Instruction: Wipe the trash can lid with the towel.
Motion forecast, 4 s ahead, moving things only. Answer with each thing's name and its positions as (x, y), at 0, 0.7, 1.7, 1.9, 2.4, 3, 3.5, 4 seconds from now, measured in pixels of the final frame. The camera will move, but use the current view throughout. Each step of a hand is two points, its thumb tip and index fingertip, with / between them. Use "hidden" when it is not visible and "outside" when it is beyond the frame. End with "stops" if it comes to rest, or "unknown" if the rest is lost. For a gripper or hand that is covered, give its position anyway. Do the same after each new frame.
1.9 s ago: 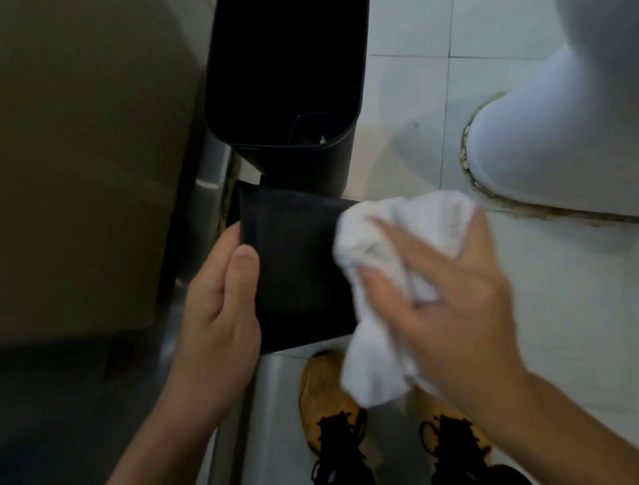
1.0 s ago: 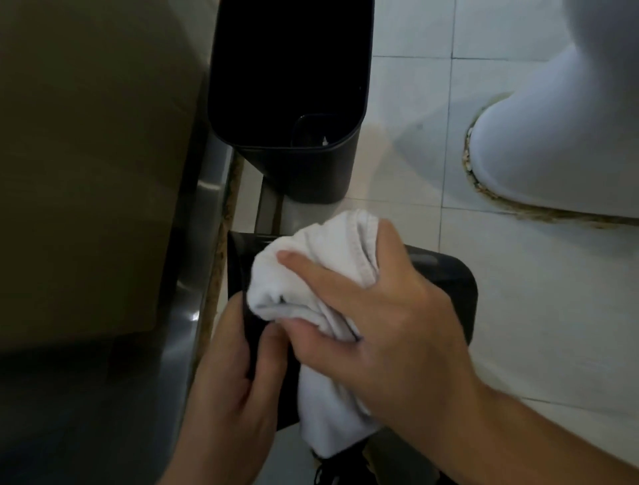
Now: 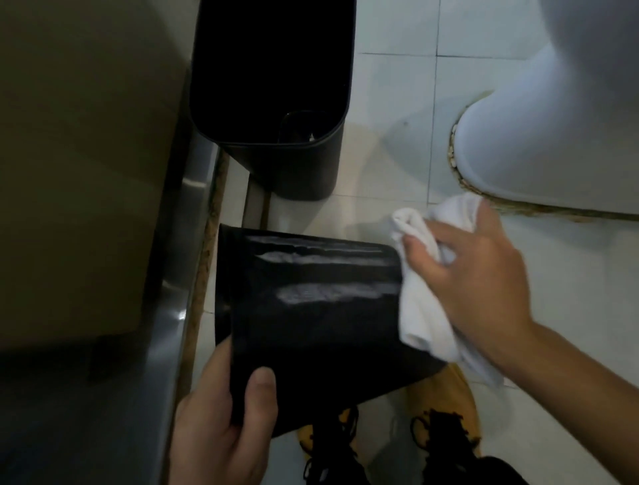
small black trash bin: (324, 325) (333, 269) (331, 323) (330, 325) (334, 300) (315, 308) (283, 299) (283, 289)
white cleaning towel: (444, 285) (405, 315) (490, 316) (483, 318) (314, 367) (338, 281) (325, 281) (257, 337)
left hand: (280, 358)/(295, 318) (259, 199)/(295, 232) (259, 326)/(290, 320) (253, 306)/(281, 306) (235, 295)/(254, 332) (244, 314)/(257, 351) (218, 322)/(232, 356) (191, 321)/(212, 337)
right hand: (408, 237)/(414, 213) (377, 312)/(386, 264) (467, 300)/(489, 249) (469, 304)/(483, 255) (290, 390)/(273, 346) (302, 236)/(308, 213) (298, 246)/(307, 209) (226, 360)/(229, 309)

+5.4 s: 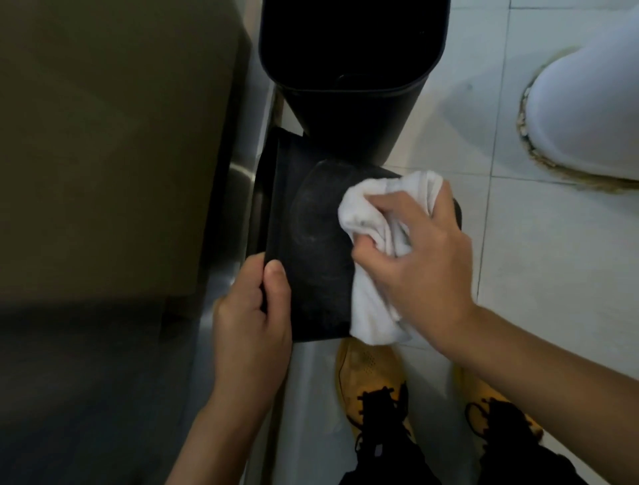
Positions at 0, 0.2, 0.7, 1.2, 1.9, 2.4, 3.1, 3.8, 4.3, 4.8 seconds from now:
small black trash bin: (347, 245) (354, 251) (354, 244) (355, 247) (358, 245) (362, 247) (362, 245) (362, 250) (369, 245) (362, 246)
white cleaning towel: (384, 245) (341, 241) (435, 246) (378, 262) (398, 234) (341, 284) (348, 274) (455, 285) (498, 270) (381, 223)
left hand: (279, 262)/(285, 297) (274, 272)/(283, 301) (278, 269)/(289, 298) (278, 266)/(280, 305) (279, 263)/(286, 303) (276, 268)/(284, 295) (274, 264)/(282, 299) (285, 263)/(294, 295) (295, 253)/(298, 286) (287, 267)/(287, 299)
right hand: (363, 230)/(370, 198) (307, 229)/(318, 186) (414, 224)/(417, 198) (359, 251)/(360, 213) (385, 214)/(386, 186) (308, 291)/(313, 247) (320, 274)/(328, 231) (508, 223)/(485, 208) (531, 214)/(509, 211) (340, 270)/(365, 238)

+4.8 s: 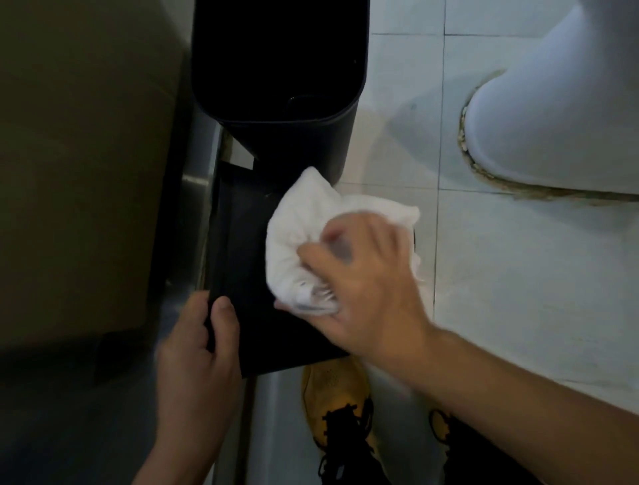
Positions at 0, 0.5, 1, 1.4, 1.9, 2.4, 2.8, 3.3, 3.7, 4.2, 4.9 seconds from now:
small black trash bin: (305, 270) (299, 270) (300, 267) (303, 271) (307, 267) (305, 270) (311, 281) (294, 279) (292, 278) (295, 278) (301, 277)
white cleaning towel: (324, 245) (303, 270) (413, 247) (280, 271) (436, 266) (440, 241) (360, 337) (330, 245) (317, 243) (378, 245) (399, 246)
left hand: (225, 298)/(230, 329) (223, 265)/(242, 299) (222, 268)/(241, 303) (219, 278)/(237, 309) (226, 269)/(244, 304) (223, 275)/(240, 307) (234, 283)/(243, 319) (226, 285)/(234, 323) (225, 276)/(236, 317) (226, 281)/(242, 317) (231, 283)/(246, 312)
right hand: (286, 294)/(310, 260) (263, 295)/(272, 230) (398, 214)/(414, 202) (238, 278)/(246, 231) (424, 238)/(438, 228) (426, 225)/(432, 197) (350, 333)/(337, 302) (304, 197)/(316, 194) (298, 234)/(304, 202) (357, 190)/(374, 206) (383, 228)/(390, 193)

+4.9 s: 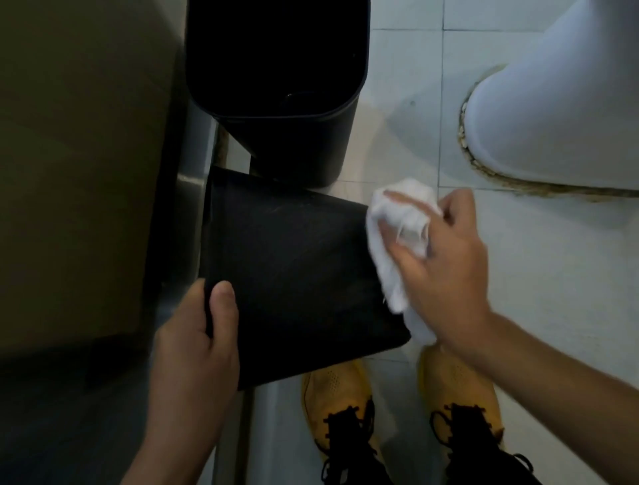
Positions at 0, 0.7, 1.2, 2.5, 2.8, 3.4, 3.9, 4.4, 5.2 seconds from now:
white cleaning towel: (401, 245) (444, 216) (397, 300) (410, 192) (359, 319) (373, 290) (406, 210) (366, 253) (406, 230)
left hand: (229, 285)/(244, 314) (229, 281)/(243, 311) (245, 278)/(255, 286) (245, 280)/(251, 296) (250, 282)/(253, 292) (248, 276)/(254, 293) (248, 277)/(255, 285) (249, 284)/(255, 287) (249, 280)/(251, 282)
right hand: (385, 226)/(391, 191) (430, 207)/(440, 174) (383, 293)/(373, 261) (415, 130)/(425, 138) (339, 290)/(347, 257) (355, 252)/(361, 225) (406, 157)/(416, 143) (355, 220)/(362, 189) (398, 177)/(409, 184)

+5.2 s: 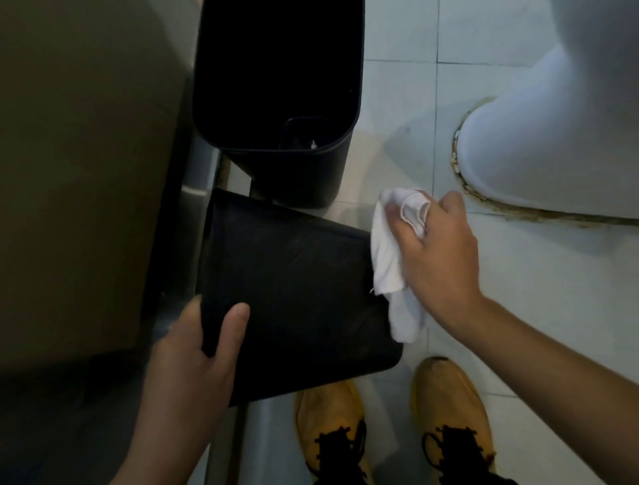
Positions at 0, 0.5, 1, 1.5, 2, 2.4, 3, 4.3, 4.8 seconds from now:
small black trash bin: (298, 298) (293, 362) stops

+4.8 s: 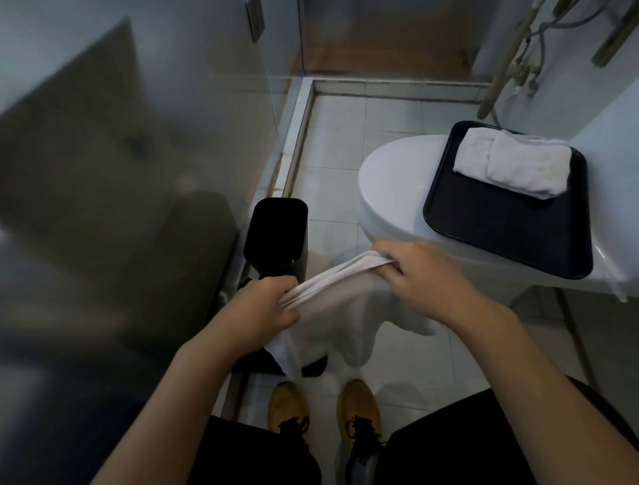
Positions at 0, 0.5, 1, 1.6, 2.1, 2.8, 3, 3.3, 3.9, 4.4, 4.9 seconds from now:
white cleaning towel: (344, 310) (371, 304) (353, 300) (315, 334) (375, 304) (362, 282) (355, 278) (371, 282) (340, 295) (321, 315) (342, 285)
left hand: (301, 312)/(297, 307) (307, 319)/(307, 316) (276, 267)/(295, 269) (342, 239)/(306, 274) (275, 281)/(265, 270) (272, 264)/(262, 269) (261, 251)/(257, 239) (276, 285)/(276, 257) (284, 274)/(277, 283) (314, 289)/(320, 300) (271, 257)/(282, 265)
right hand: (375, 262)/(382, 270) (375, 246)/(432, 267) (403, 261)/(436, 291) (348, 345)/(333, 323) (378, 251)/(363, 251) (418, 212)/(401, 221) (417, 233)/(427, 231) (415, 242)/(448, 177) (377, 253)/(384, 259) (319, 310)/(317, 277) (333, 279)/(339, 262)

